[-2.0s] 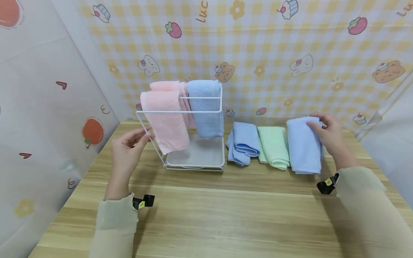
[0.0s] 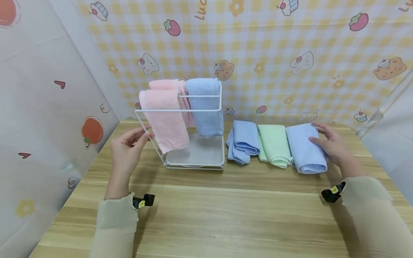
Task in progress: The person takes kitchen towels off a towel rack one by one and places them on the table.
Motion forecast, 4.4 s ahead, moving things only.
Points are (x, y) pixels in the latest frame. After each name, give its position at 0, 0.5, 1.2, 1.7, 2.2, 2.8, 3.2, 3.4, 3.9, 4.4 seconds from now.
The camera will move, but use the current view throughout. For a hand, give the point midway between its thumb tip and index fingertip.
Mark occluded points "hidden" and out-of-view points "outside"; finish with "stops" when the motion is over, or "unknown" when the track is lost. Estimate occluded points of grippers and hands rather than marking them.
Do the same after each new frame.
right hand: (308, 129) (305, 137) (305, 134) (293, 123) (259, 109) (206, 89) (178, 86) (168, 87) (157, 95) (162, 97)

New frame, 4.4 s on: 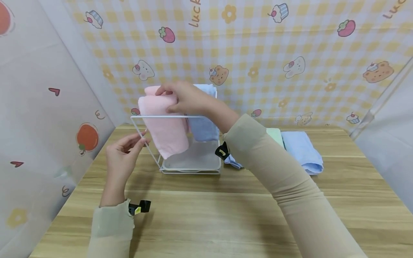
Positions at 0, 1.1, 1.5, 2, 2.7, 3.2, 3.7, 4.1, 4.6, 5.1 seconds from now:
pink towel: (165, 125) (167, 116) (172, 114) (180, 108) (200, 100) (222, 87) (239, 79) (255, 78) (272, 103) (262, 151)
right hand: (157, 102) (159, 95) (171, 96) (187, 89) (219, 91) (249, 84) (271, 76) (287, 73) (301, 88) (277, 127)

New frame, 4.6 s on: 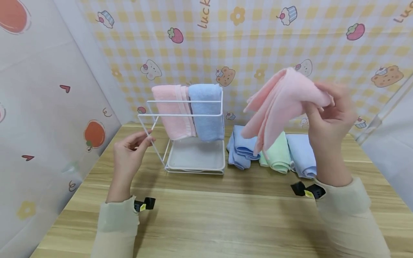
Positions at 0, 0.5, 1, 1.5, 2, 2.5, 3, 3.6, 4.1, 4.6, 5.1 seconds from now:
pink towel: (279, 105) (268, 152) (256, 195) (247, 182) stops
light blue towel: (207, 112) (207, 112) (207, 112) (207, 112) (207, 112) (207, 112) (207, 112) (207, 112) (207, 112) (204, 109) (203, 104)
right hand: (309, 91) (283, 129) (262, 164) (251, 154) (250, 156) (249, 156) (239, 115) (226, 86) (212, 81) (207, 83) (208, 76)

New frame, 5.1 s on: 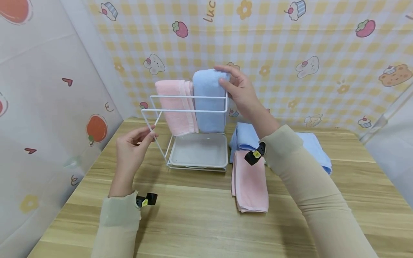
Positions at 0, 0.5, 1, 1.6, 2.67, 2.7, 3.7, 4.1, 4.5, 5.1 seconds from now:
light blue towel: (210, 100) (213, 90) (220, 78) (235, 64) (279, 79) (279, 80) (286, 135) (295, 133) (299, 144) (292, 176)
right hand: (214, 72) (221, 66) (239, 58) (261, 47) (288, 59) (287, 62) (294, 119) (308, 124) (312, 131) (293, 155)

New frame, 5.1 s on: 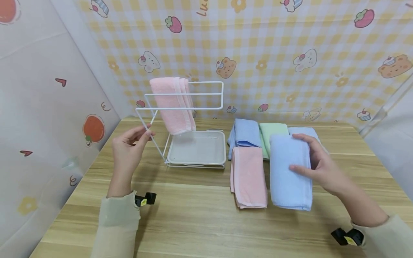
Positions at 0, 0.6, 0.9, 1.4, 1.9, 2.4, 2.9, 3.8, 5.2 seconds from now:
light blue towel: (290, 172) (281, 184) (281, 185) (281, 187) (279, 189) stops
right hand: (291, 152) (278, 161) (279, 162) (283, 163) (281, 172) (275, 176) (275, 158) (222, 85) (167, 80)

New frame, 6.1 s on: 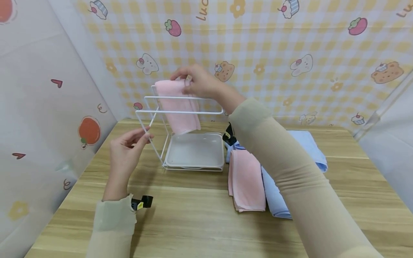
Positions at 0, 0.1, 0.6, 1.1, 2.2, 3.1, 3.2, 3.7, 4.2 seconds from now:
pink towel: (178, 106) (178, 106) (180, 105) (182, 103) (202, 89) (225, 71) (229, 69) (241, 65) (260, 59)
right hand: (174, 84) (173, 83) (174, 83) (175, 81) (207, 64) (249, 56) (253, 56) (269, 55) (290, 50)

